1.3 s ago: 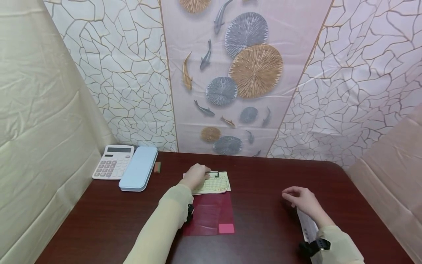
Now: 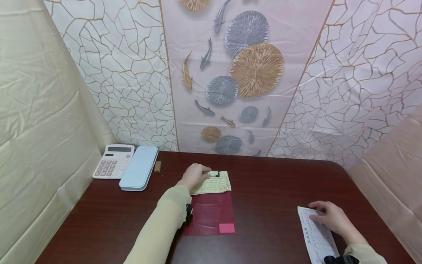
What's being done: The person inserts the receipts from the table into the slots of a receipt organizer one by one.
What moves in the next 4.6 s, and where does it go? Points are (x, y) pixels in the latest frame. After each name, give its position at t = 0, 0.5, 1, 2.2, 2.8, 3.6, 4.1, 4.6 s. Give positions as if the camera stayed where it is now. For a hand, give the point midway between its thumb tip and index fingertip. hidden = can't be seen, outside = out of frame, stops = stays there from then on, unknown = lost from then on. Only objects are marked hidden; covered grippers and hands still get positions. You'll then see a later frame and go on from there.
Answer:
white paper receipt: (318, 237) (305, 236) (297, 230) (271, 206) (251, 200) (226, 191) (214, 192) (208, 189)
right hand: (311, 210) (314, 213) (314, 212) (295, 200) (274, 195) (250, 187) (237, 187) (230, 186)

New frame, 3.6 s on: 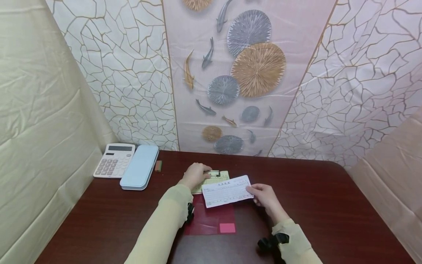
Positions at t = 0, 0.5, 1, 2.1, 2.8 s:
white paper receipt: (227, 191) (215, 192) (209, 189) (211, 186) (212, 184)
right hand: (250, 187) (238, 187) (231, 186) (232, 184) (231, 182)

